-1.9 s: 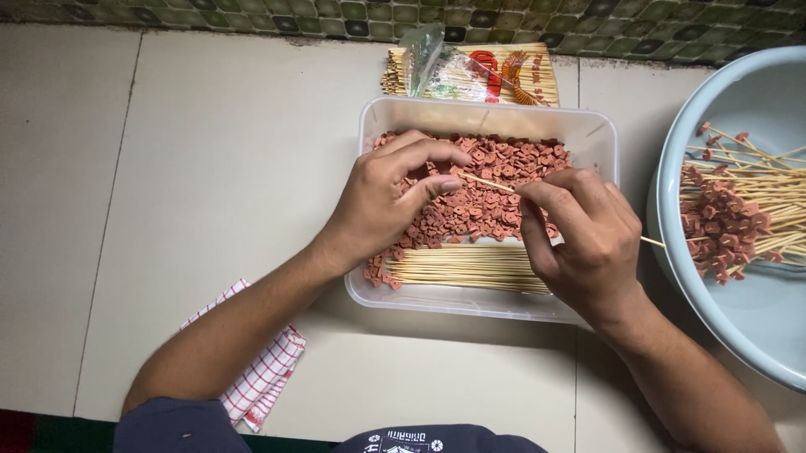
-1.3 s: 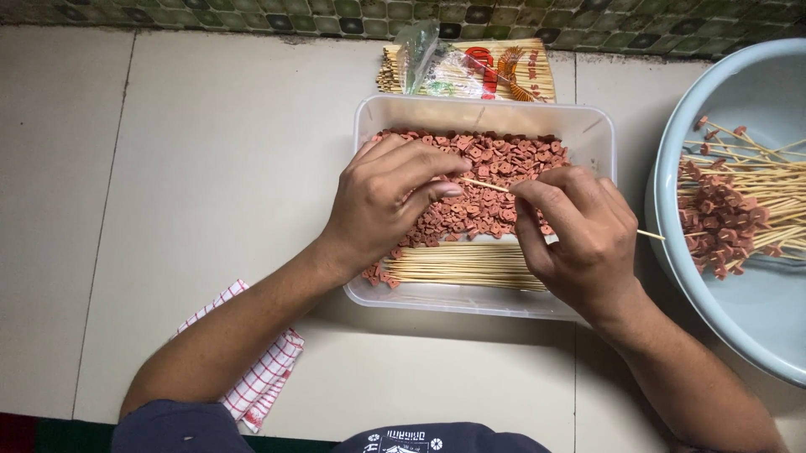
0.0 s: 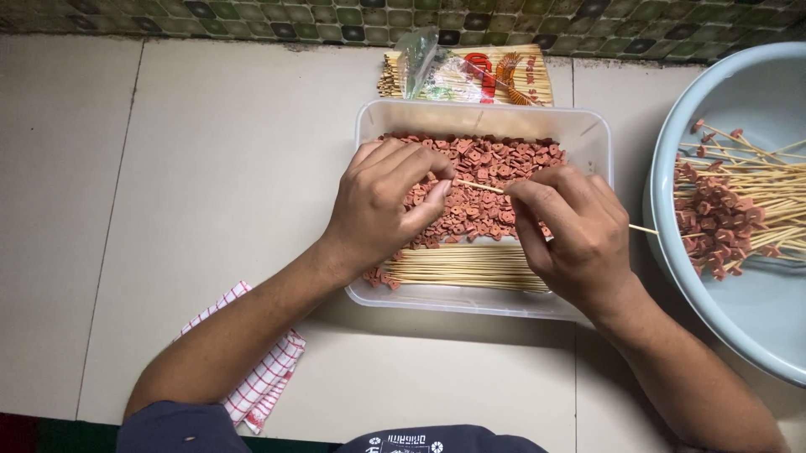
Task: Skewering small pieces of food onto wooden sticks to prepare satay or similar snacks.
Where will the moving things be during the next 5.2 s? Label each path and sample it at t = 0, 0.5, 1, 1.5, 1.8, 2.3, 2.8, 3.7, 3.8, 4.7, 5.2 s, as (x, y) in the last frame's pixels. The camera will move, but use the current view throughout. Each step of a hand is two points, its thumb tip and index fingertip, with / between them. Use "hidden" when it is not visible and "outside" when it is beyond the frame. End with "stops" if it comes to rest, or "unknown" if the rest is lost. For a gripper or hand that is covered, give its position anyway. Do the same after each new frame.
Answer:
wooden skewer: (552, 205) (501, 158) (501, 168) (490, 170) (481, 146) stops
left hand: (444, 183)/(449, 174) (399, 154)/(402, 145) (408, 167)/(406, 160) (409, 170)/(413, 151) (414, 173)/(407, 159) (448, 230)/(444, 208) (439, 262)/(435, 242) (430, 266)/(426, 241) (429, 272)/(424, 243) (442, 205)/(444, 200) (419, 210)/(431, 203)
right hand: (522, 192)/(512, 189) (553, 178)/(540, 176) (532, 201)/(536, 194) (523, 201)/(512, 184) (528, 185)/(521, 160) (510, 234)/(505, 222) (504, 267)/(500, 255) (506, 263)/(499, 253) (508, 263)/(501, 252) (507, 225)/(488, 209) (511, 228)/(504, 219)

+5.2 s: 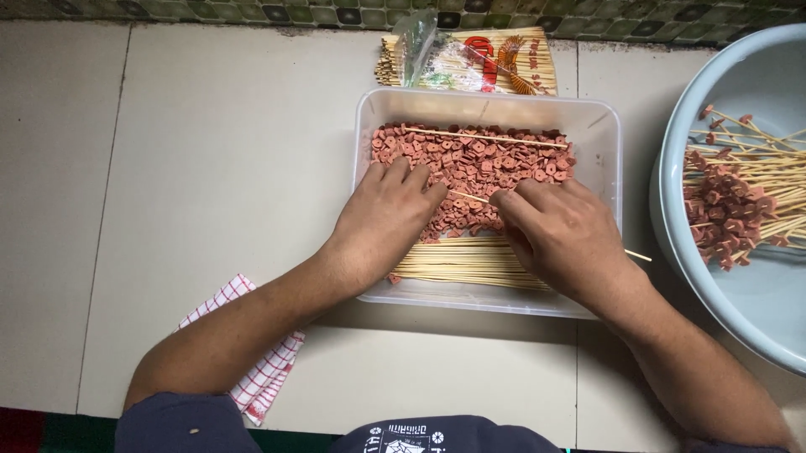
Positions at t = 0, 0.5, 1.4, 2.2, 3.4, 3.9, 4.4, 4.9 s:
wooden skewer: (549, 225) (549, 218) (564, 203) (567, 202) (545, 221) stops
left hand: (419, 200)/(432, 192) (435, 210)/(437, 193) (452, 242)/(476, 226) (473, 220)/(487, 216) (457, 209)/(456, 185) (454, 214)/(460, 189) stops
right hand: (514, 217)/(507, 208) (515, 202)/(508, 196) (534, 184)/(530, 184) (535, 183)/(533, 179) (516, 206)/(513, 205) (516, 210)/(512, 208) (518, 209)/(511, 204) (517, 204)/(510, 205)

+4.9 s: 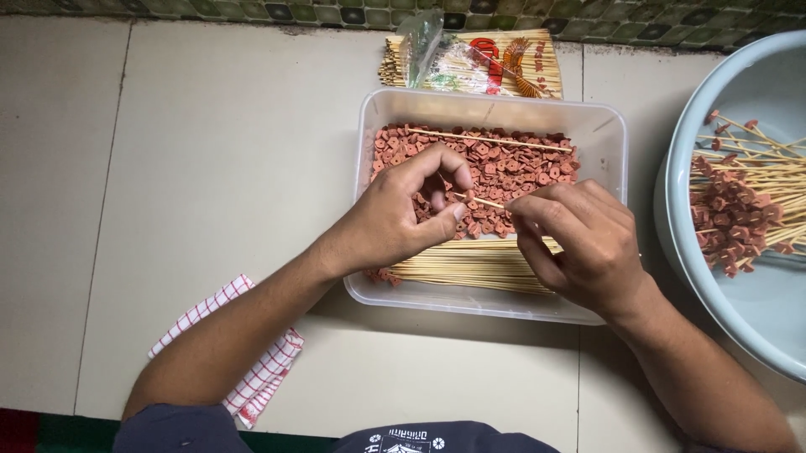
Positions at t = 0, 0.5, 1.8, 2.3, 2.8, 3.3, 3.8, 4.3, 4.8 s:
wooden skewer: (548, 225) (547, 224) (549, 222) (530, 187) (488, 153) (484, 147) (483, 148) stops
small sausage slice: (469, 196) (467, 196) (461, 192) (438, 168) hidden hidden hidden hidden hidden
left hand: (460, 215)/(467, 189) (460, 212)/(466, 189) (454, 201)/(461, 177) (424, 170)/(428, 163) (408, 145)/(402, 132) (396, 152)/(392, 134) (396, 155)/(391, 132) (443, 200)/(449, 175) (437, 252)/(439, 237)
right hand: (521, 207)/(514, 208) (518, 207)/(514, 209) (522, 206)/(515, 206) (545, 190)/(533, 183) (530, 196)/(524, 155) (521, 195)/(524, 153) (519, 197)/(526, 147) (527, 208)/(517, 175) (502, 252)/(506, 246)

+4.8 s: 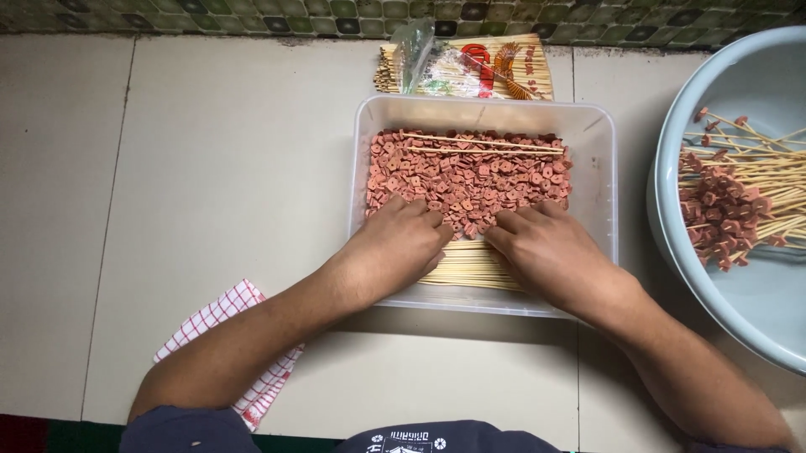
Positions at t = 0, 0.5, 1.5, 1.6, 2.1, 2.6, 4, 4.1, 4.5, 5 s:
wooden skewer: hidden hidden (493, 231) (500, 216) (532, 224) (545, 213) stops
left hand: (434, 253)/(435, 238) (427, 253)/(434, 239) (446, 231)/(444, 215) (447, 220)/(446, 204) (457, 213)/(464, 196) (424, 219)/(433, 208) (441, 195)/(448, 188) (437, 186)/(447, 180) (432, 171)/(445, 167) (438, 180)/(446, 172)
right hand: (498, 252)/(502, 246) (501, 253)/(503, 246) (500, 234)/(508, 229) (505, 219)/(512, 217) (503, 218)/(492, 210) (514, 202)/(511, 192) stops

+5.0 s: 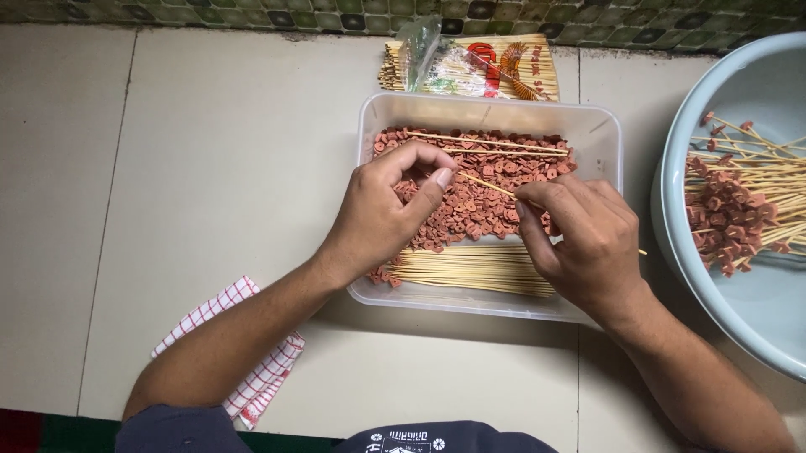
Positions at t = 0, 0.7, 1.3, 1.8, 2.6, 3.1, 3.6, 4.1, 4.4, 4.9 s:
wooden skewer: (549, 211) (553, 210) (556, 208) (543, 186) (483, 145) (479, 143) (480, 143) (481, 144) (481, 145) (488, 151)
small sausage slice: (453, 170) (453, 184) (453, 187) hidden hidden hidden hidden hidden hidden hidden
left hand: (443, 177)/(451, 170) (444, 190)/(449, 179) (449, 193)/(451, 185) (427, 180)/(431, 173) (389, 148)/(398, 143) (385, 152)/(394, 147) (385, 157)/(396, 140) (386, 159)/(396, 139) (387, 158)/(396, 137) (440, 197)/(442, 170)
right hand: (524, 197)/(520, 190) (522, 197)/(517, 194) (520, 200)/(515, 197) (539, 185)/(529, 175) (542, 176)/(532, 152) (532, 189)/(526, 152) (529, 190)/(522, 153) (528, 191)/(522, 157) (525, 191)/(522, 156) (529, 199)/(520, 184)

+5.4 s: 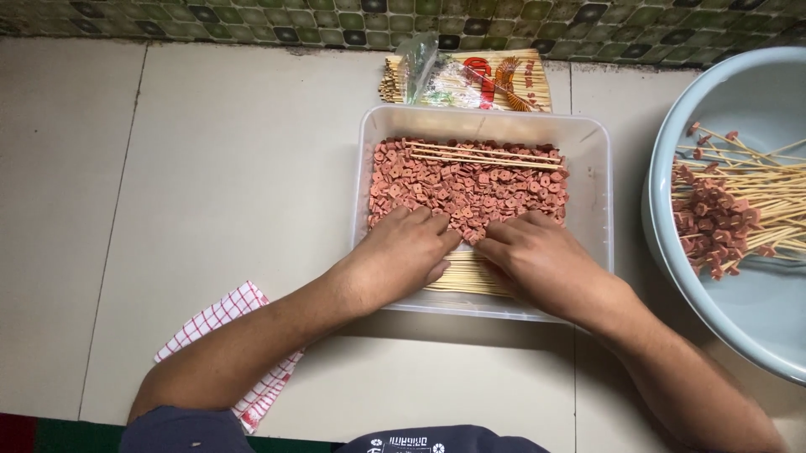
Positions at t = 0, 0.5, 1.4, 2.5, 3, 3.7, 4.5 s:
wooden skewer: hidden hidden (515, 242) (549, 216) (546, 220) (538, 217) (539, 223)
left hand: (440, 262)/(444, 241) (433, 266)/(439, 245) (450, 250)/(454, 229) (432, 230)/(444, 216) (428, 225)/(438, 222) (440, 191)/(446, 189) (439, 183)/(447, 181)
right hand: (494, 264)/(492, 256) (502, 270)/(493, 258) (500, 247)/(493, 245) (520, 206)/(511, 193) (510, 212)/(507, 203) (521, 209)/(501, 195) (518, 213)/(497, 197)

